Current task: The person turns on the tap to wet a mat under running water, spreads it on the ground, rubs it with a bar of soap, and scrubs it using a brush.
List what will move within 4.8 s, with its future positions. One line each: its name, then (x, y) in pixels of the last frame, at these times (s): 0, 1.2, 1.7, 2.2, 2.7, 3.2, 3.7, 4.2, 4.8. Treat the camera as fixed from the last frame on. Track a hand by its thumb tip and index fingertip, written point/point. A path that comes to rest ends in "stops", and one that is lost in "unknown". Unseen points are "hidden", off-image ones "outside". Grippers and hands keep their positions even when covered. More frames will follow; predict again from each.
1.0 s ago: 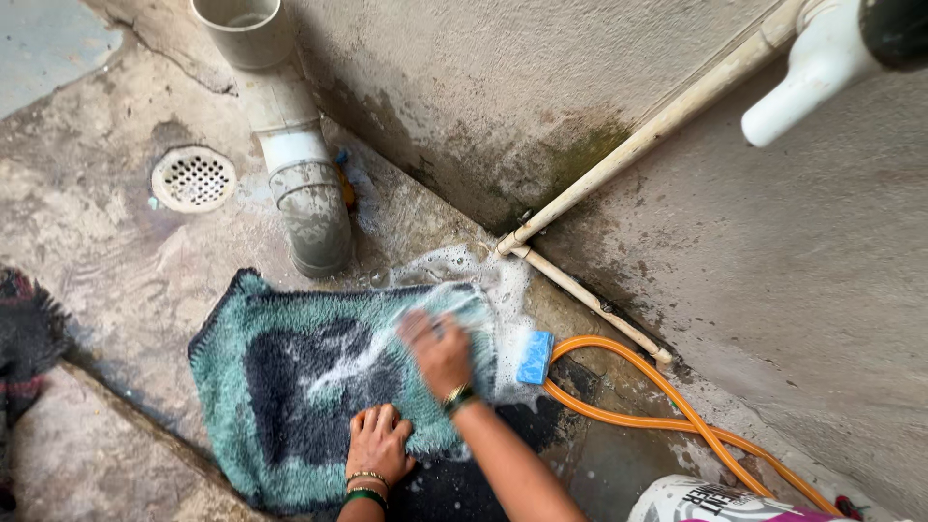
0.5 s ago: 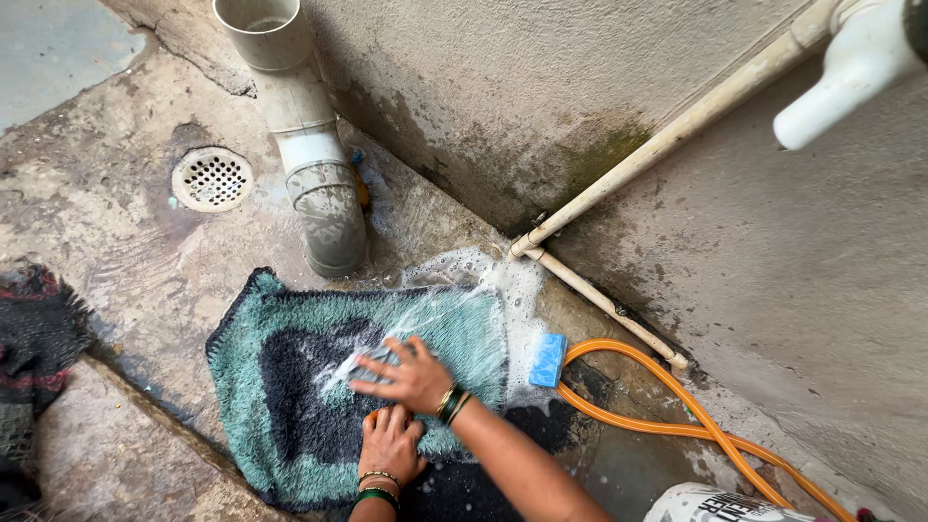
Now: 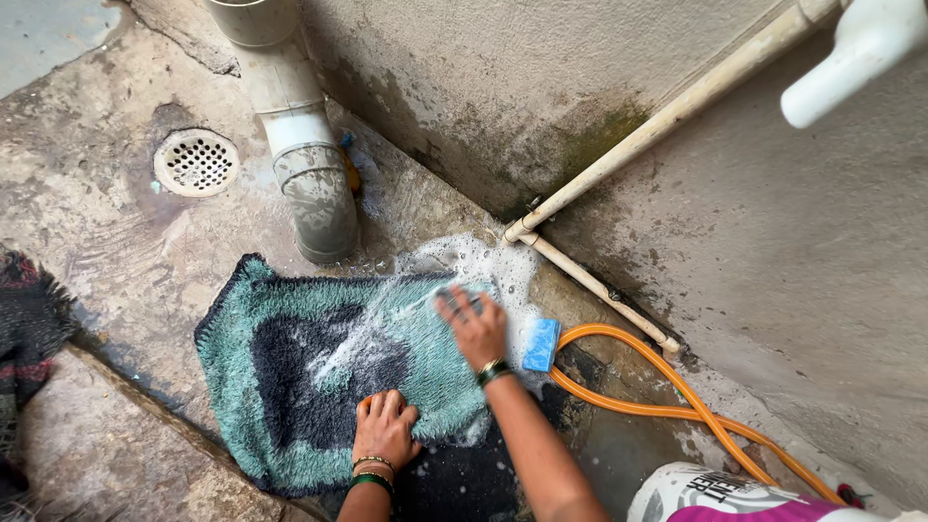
teal and navy shaggy mat: (342, 374) (350, 375) (385, 374) (396, 379) (429, 362) (423, 365) (386, 361) (389, 353) (388, 372)
dark handheld scrub brush: (457, 303) (469, 315) (506, 406) (466, 356) (484, 365) (482, 360) (484, 358) (514, 364) (498, 351)
left hand: (416, 444)/(414, 418) (363, 390)/(313, 372) (407, 391)/(391, 345) (344, 283)/(349, 267) (427, 237)/(449, 213) (368, 290)/(372, 260) (422, 317)/(407, 287) (462, 311)/(448, 270) outside/(448, 460)
right hand: (460, 313)/(440, 296) (471, 346)/(472, 297) (482, 434)/(520, 396) (455, 383)/(476, 337) (473, 380)/(500, 341) (473, 375)/(501, 338) (473, 373)/(501, 336) (496, 372)/(528, 347) (484, 357)/(518, 337)

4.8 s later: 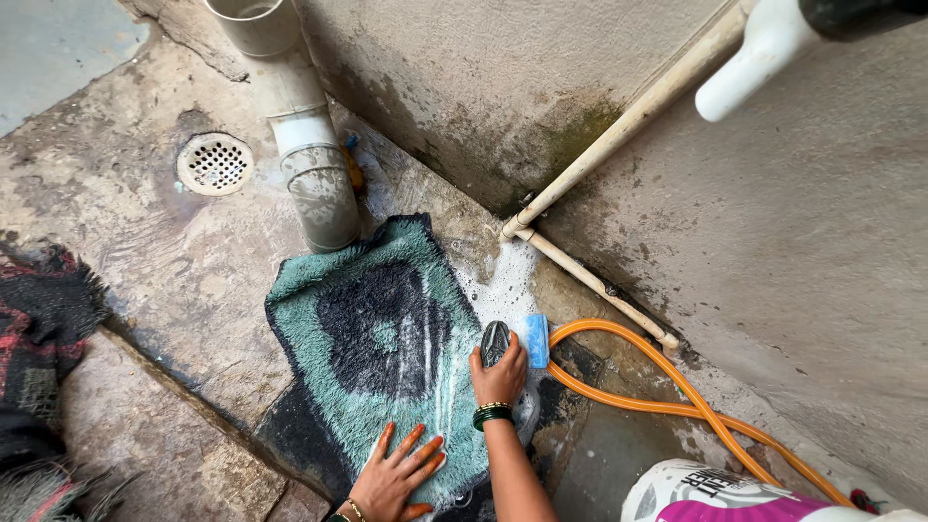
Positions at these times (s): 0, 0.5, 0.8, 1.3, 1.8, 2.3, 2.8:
teal and navy shaggy mat: (384, 362) (383, 365) (378, 374) (418, 358) (413, 368) stops
dark handheld scrub brush: (494, 345) (434, 266) (422, 279) (473, 269) (405, 363) (438, 291) (413, 294)
left hand: (436, 510)/(440, 449) (420, 472)/(418, 466) (424, 483)/(410, 483) (429, 470)/(408, 479) (421, 507)/(416, 433) (418, 477)/(411, 424) (415, 481)/(411, 423)
right hand: (481, 351)/(515, 332) (426, 277)/(442, 254) (404, 264)/(416, 265) (461, 287)/(486, 256) (400, 387)/(400, 339) (418, 312)/(418, 282) (402, 321)/(389, 296)

